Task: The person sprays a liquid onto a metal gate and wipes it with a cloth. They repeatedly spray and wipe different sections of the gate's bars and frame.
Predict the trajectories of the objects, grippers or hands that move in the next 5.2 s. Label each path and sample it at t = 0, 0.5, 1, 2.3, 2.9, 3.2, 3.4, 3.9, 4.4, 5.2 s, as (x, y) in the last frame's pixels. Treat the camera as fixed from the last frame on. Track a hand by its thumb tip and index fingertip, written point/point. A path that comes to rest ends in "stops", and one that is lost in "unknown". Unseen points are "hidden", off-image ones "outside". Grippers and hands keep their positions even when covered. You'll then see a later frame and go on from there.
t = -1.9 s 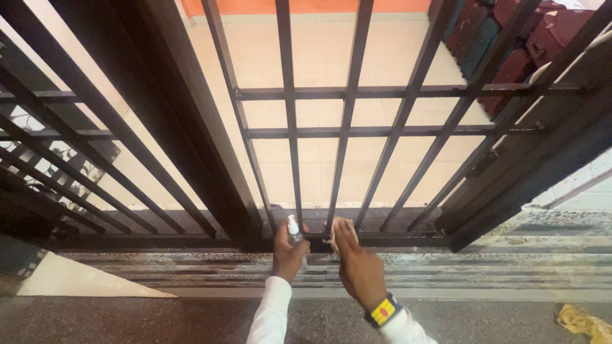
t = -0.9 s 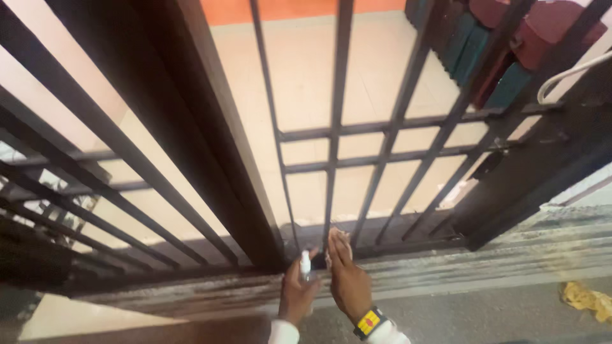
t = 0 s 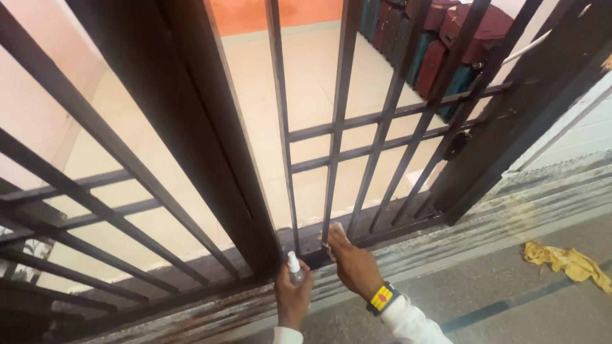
small clear spray bottle with white nozzle: (295, 271) (288, 279) (292, 279) (295, 281) (298, 282) (300, 286) (300, 281) (299, 279) hidden hidden
small beige wiping cloth: (334, 238) (317, 241) (318, 244) (309, 234) (354, 235) (335, 193) (326, 210) (336, 170) (330, 215) (334, 185)
left hand: (312, 272)/(304, 267) (305, 279)/(297, 276) (307, 279)/(300, 274) (310, 282)/(303, 275) (318, 285)/(310, 277) (318, 288)/(311, 281) (317, 283)/(310, 277) (316, 280)/(309, 275) (363, 332)/(359, 316) unknown
right hand: (337, 254)/(327, 235) (320, 261)/(308, 234) (332, 271)/(312, 238) (313, 254)/(302, 231) (366, 241)/(345, 226) (349, 204)/(328, 193) (317, 212)/(316, 213) (314, 182)/(324, 186) (310, 223)/(320, 224) (315, 195)/(323, 179)

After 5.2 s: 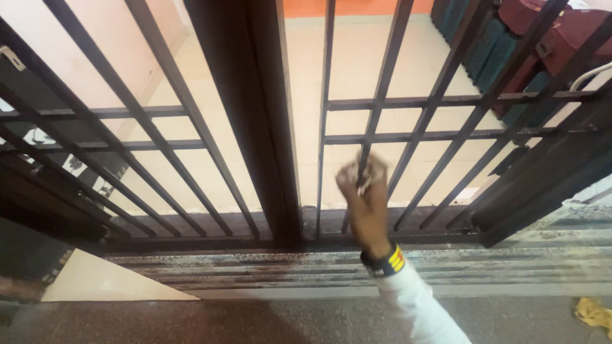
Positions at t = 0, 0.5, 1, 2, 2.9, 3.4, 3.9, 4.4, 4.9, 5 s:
small clear spray bottle with white nozzle: hidden hidden (324, 241) (320, 205) stops
small beige wiping cloth: (361, 176) (347, 218) (354, 216) (355, 169) (376, 214) (376, 203) (399, 156) (383, 193) (370, 220) (381, 198)
right hand: (340, 181)/(352, 168) (331, 223)/(338, 212) (331, 220)/(331, 212) (369, 165)/(355, 167) (389, 214)/(379, 200) (388, 195)/(375, 197) (418, 170)/(405, 154) (393, 185)/(381, 188) (376, 210)/(367, 215) (389, 191)/(377, 193)

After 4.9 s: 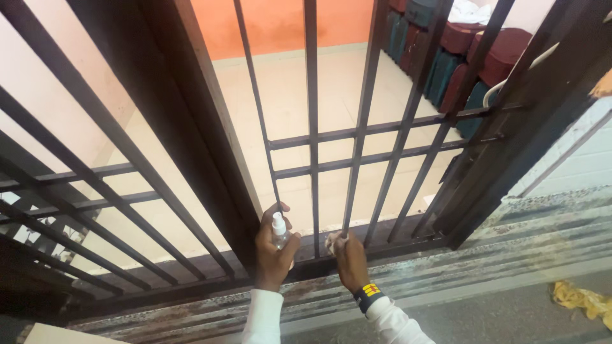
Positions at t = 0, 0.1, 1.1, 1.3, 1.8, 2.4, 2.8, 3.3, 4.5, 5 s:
small clear spray bottle with white nozzle: (280, 234) (281, 235) (279, 235) (281, 236) (280, 237) (279, 234) (306, 249) (330, 244) (319, 225) (321, 227)
small beige wiping cloth: (336, 242) (340, 219) (343, 195) (338, 238) (381, 241) (368, 214) (371, 183) (361, 226) (360, 235) (371, 199)
left hand: (298, 236)/(289, 211) (299, 237)/(290, 212) (297, 237)/(288, 211) (299, 236)/(290, 211) (297, 237)/(288, 212) (296, 234)/(287, 210) (315, 244)/(305, 234) (344, 242)/(340, 234) (333, 227)/(324, 208) (334, 223)/(326, 208)
right hand: (339, 231)/(334, 236) (346, 212)/(337, 215) (347, 192)/(341, 195) (342, 232)/(340, 232) (381, 249)/(385, 232) (372, 207)/(363, 213) (381, 186)/(368, 190) (365, 221)/(356, 224) (366, 225)/(360, 233) (381, 192)/(365, 199)

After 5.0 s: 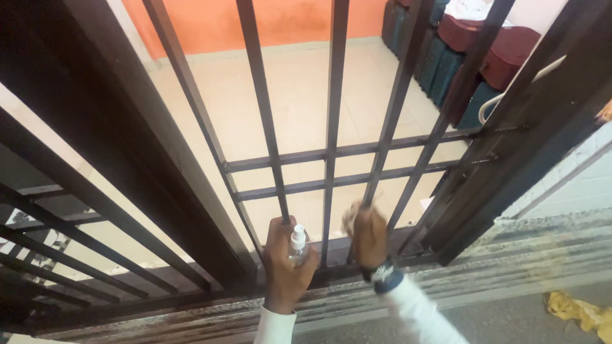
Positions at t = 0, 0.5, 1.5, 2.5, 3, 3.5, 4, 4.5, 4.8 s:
small beige wiping cloth: (356, 216) (357, 196) (390, 223) (385, 228) (399, 195) (395, 208) (374, 244) (395, 217) (376, 243)
left hand: (312, 245)/(303, 229) (310, 245)/(300, 224) (307, 243)/(298, 225) (307, 243)/(299, 227) (311, 244)/(302, 228) (308, 244)/(300, 232) (305, 248)/(296, 240) stops
right hand: (366, 210)/(350, 215) (372, 198)/(354, 203) (384, 226)/(395, 207) (383, 228)/(383, 216) (400, 199)/(389, 196) (394, 209)/(387, 205) (376, 240)/(369, 241) (393, 214)/(384, 218) (377, 238)/(369, 242)

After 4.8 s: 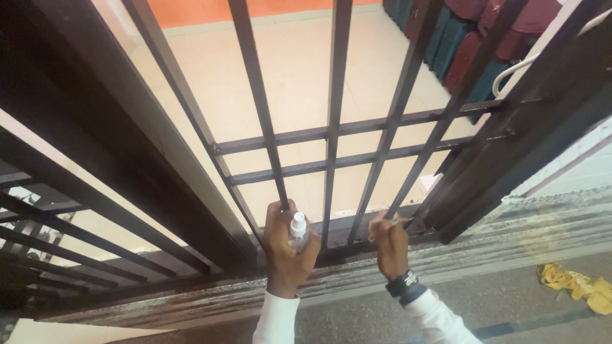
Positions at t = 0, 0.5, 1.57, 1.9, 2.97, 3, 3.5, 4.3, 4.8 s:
small clear spray bottle with white nozzle: (298, 235) (300, 231) (293, 229) (292, 231) (355, 259) (353, 260) (350, 254) (340, 263) (346, 266)
small beige wiping cloth: (382, 226) (383, 222) (480, 207) (438, 171) (456, 143) (449, 153) (489, 114) (440, 196) (440, 193)
left hand: (311, 232)/(303, 224) (311, 228)/(302, 214) (304, 226)/(296, 209) (307, 231)/(299, 216) (370, 253)/(367, 243) (368, 253)/(365, 243) (367, 249)/(365, 242) (360, 259)/(356, 251) (364, 263)/(360, 257)
right hand: (383, 221)/(374, 224) (384, 212)/(376, 222) (464, 206)/(497, 203) (440, 172)/(447, 153) (467, 156)/(462, 132) (459, 164)/(454, 141) (475, 128)/(483, 118) (425, 195)/(435, 189) (425, 191)/(439, 194)

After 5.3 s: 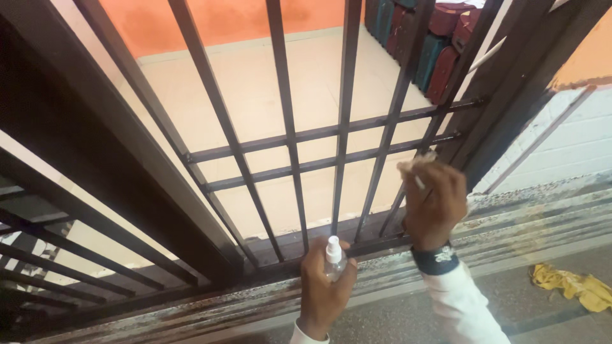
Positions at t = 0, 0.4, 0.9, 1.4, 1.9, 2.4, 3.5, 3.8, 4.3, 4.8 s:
small clear spray bottle with white nozzle: (334, 261) (325, 258) (332, 267) (323, 271) (323, 278) (323, 292) (327, 298) (321, 302) (324, 300) (326, 298)
small beige wiping cloth: (418, 167) (399, 217) (386, 229) (395, 210) (398, 193) (370, 237) (374, 238) (366, 242) (350, 234) (336, 232)
left hand: (351, 262)/(344, 249) (342, 260)/(336, 249) (348, 266)/(343, 258) (341, 270)/(335, 260) (338, 278)/(333, 269) (339, 292)/(332, 283) (342, 301)/(336, 290) (336, 303)/(331, 293) (339, 303)/(334, 293) (341, 302)/(336, 292)
right hand: (407, 176)/(420, 176) (390, 210)/(401, 213) (383, 220)/(394, 220) (391, 206)/(401, 205) (395, 193)/(397, 184) (379, 247)/(373, 227) (379, 254)/(372, 226) (357, 248)/(351, 231) (347, 248)/(338, 229) (339, 238)/(335, 217)

